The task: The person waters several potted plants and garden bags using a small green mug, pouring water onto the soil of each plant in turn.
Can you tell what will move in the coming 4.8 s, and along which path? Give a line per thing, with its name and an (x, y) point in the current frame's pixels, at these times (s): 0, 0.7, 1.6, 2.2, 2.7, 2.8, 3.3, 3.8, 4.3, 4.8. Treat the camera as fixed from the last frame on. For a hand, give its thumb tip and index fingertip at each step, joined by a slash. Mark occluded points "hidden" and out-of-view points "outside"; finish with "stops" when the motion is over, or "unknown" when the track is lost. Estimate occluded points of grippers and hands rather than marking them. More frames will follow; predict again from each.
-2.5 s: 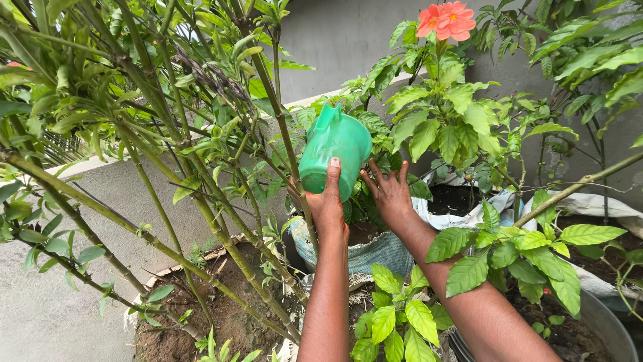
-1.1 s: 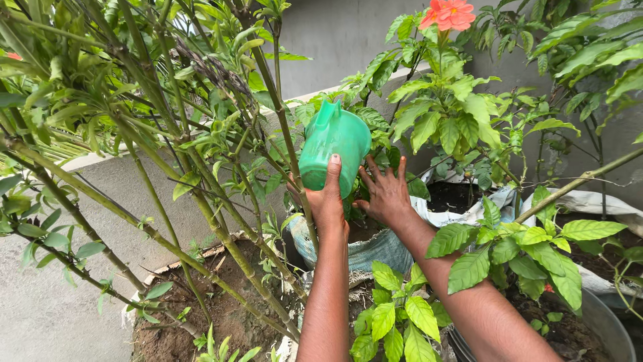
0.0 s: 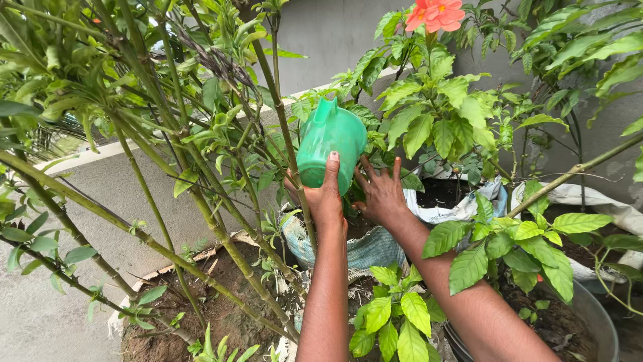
right hand: (356, 209)/(355, 166) (371, 205)/(355, 164) stops

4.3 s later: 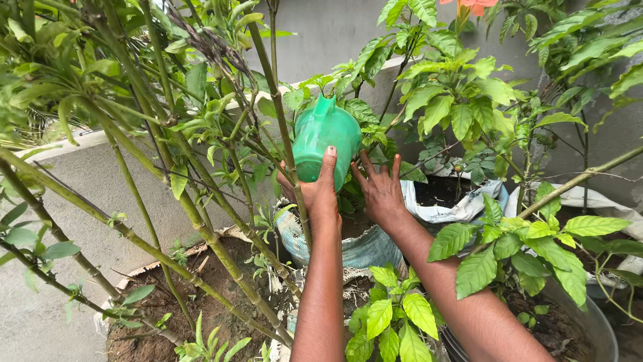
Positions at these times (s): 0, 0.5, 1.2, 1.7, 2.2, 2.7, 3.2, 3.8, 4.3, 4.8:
green plastic mug: (325, 142) (327, 140) (330, 141) (332, 140) (329, 136) (330, 140) (357, 169) (379, 187) (484, 187) (535, 261)
left hand: (334, 151)/(287, 159) (334, 150)/(287, 158) (337, 149)/(287, 154) (340, 150)/(289, 153) (340, 147)/(286, 154) (325, 158)/(297, 165) (345, 204)/(348, 190) (402, 237)/(347, 216) (547, 274)/(415, 209) (596, 358)/(469, 268)
right hand: (373, 204)/(353, 164) (372, 199)/(353, 162) (372, 201)/(353, 160) (368, 197)/(350, 161) (355, 212)/(350, 173) (371, 178)/(380, 158) (403, 176)/(403, 154) (404, 202)/(406, 141) (557, 234)/(515, 117) (603, 333)/(564, 216)

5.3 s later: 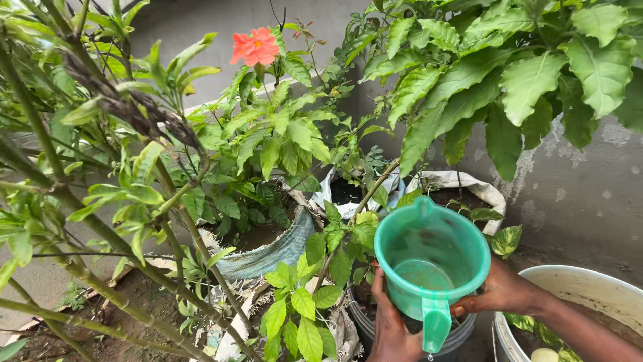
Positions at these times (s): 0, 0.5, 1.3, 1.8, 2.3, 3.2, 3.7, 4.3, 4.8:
green plastic mug: (431, 263) (433, 289) outside outside outside outside outside (400, 350) (421, 254)
left hand: (444, 318)/(378, 264) (443, 337)/(386, 269) outside outside outside outside unknown
right hand: (457, 314)/(442, 238) (449, 335)/(430, 277) outside/(417, 357) outside outside outside outside outside (458, 251)/(447, 237)

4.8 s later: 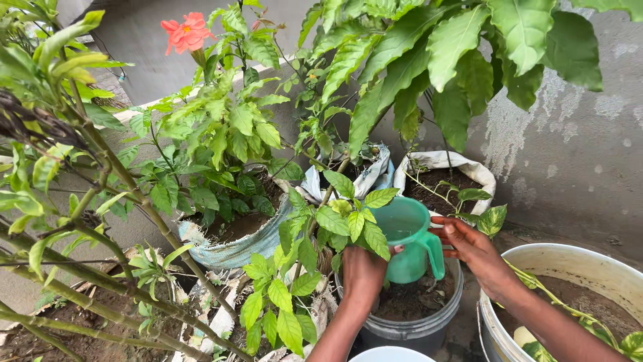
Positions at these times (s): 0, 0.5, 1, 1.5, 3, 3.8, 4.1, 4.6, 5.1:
green plastic mug: (404, 240) (419, 220) (439, 208) (399, 180) (401, 157) (380, 158) (379, 144) (374, 132) (370, 127)
left hand: (399, 252)/(383, 243) (419, 216)/(405, 196) (374, 176)/(372, 167) (335, 145)/(331, 135) (334, 150)/(346, 132) (316, 162)/(330, 143) (316, 164)/(328, 147) (319, 164)/(328, 151) (321, 159)/(325, 147)
right hand: (442, 236)/(432, 222) (453, 213)/(447, 214) (467, 199)/(465, 198) (420, 163)/(424, 163) (402, 138)/(408, 139) (375, 140)/(390, 136) (373, 125)/(388, 119) (367, 113)/(383, 102) (363, 109)/(377, 100)

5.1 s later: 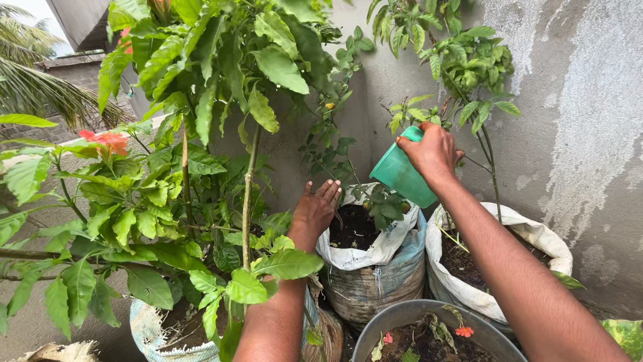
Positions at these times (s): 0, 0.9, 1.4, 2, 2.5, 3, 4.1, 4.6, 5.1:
green plastic mug: (407, 169) (400, 166) (396, 166) (394, 166) (398, 166) (395, 164) (390, 165) (383, 175) (383, 170)
left hand: (331, 205)/(339, 188) (338, 210)/(347, 197) (337, 213)/(348, 200) (338, 212)/(349, 199) (339, 211)/(350, 195) (340, 210)/(349, 195) (335, 216)/(349, 196) (363, 217)/(362, 208) (363, 185)/(339, 150)
right hand: (398, 142)/(418, 130) (383, 148)/(399, 131) (379, 148)/(396, 131) (378, 152)/(394, 135) (383, 152)/(401, 133) (382, 150)/(400, 131) (379, 152)/(397, 134) (388, 146)/(405, 146) (388, 143)/(403, 142)

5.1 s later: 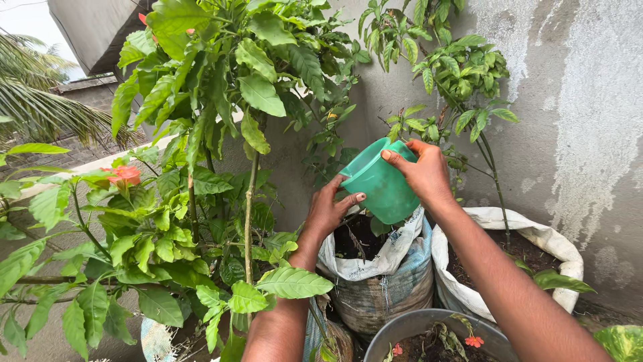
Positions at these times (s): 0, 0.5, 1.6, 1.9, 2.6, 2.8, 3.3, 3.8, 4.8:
green plastic mug: (383, 181) (385, 176) (416, 194) (418, 193) (408, 197) (409, 196) (403, 198) stops
left hand: (364, 197)/(338, 164) (358, 185)/(352, 186) (379, 266)/(375, 260) (358, 223)/(345, 191) (353, 240)/(349, 200) (352, 240)/(349, 200) (352, 243)/(348, 202) stops
right hand: (385, 155)/(401, 152) (408, 206)/(416, 178) (428, 222)/(456, 195) (428, 219)/(462, 194) (415, 223)/(454, 197) (418, 222)/(455, 198) (414, 223)/(448, 197) stops

